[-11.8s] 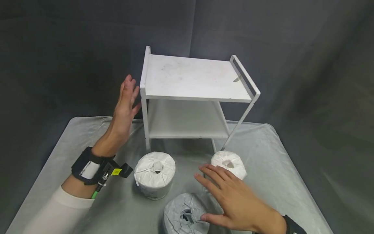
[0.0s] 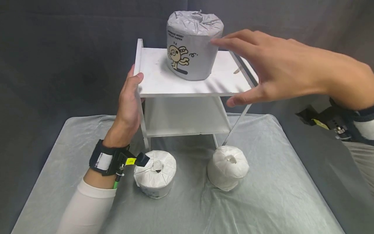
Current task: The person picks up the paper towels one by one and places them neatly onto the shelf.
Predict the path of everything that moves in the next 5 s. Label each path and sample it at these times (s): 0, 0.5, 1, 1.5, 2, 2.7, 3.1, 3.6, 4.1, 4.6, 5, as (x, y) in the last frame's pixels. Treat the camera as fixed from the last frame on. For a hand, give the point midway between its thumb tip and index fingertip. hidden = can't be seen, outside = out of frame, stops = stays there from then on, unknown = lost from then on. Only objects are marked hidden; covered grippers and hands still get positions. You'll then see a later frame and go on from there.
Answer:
right hand: (219, 76) (230, 93) (229, 116) (227, 127) (227, 138) (224, 147) (221, 153) (220, 156) (219, 159) (217, 162) (216, 163)

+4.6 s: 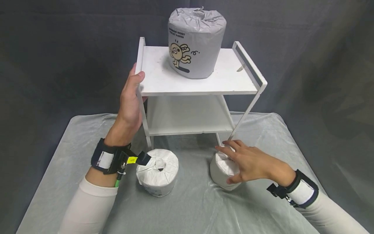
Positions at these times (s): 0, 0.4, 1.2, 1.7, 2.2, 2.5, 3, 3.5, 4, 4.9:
white wrapped paper roll: (227, 168) (227, 167) (227, 167) (227, 167) (228, 168) (229, 168) (230, 168) (225, 152) (218, 134) (212, 121)
right hand: (220, 161) (219, 162) (219, 162) (219, 162) (219, 163) (220, 163) (222, 163) (219, 147) (212, 129) (204, 112)

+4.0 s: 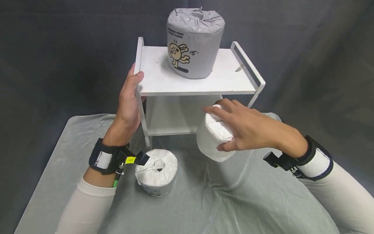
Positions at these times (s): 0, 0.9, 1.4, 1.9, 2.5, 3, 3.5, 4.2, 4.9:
white wrapped paper roll: (217, 133) (211, 121) (208, 112) (207, 107) (206, 103) stops
right hand: (211, 129) (203, 112) (200, 99) (198, 97) (198, 94) unknown

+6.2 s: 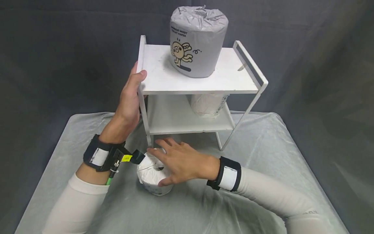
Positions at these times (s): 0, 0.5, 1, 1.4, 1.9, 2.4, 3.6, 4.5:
white wrapped paper roll with dark print: (157, 172) (157, 172) (157, 171) (157, 171) (157, 172) (160, 173) (174, 167) (182, 137)
right hand: (156, 164) (152, 169) (153, 173) (154, 173) (154, 172) (156, 171) (170, 162) (178, 132)

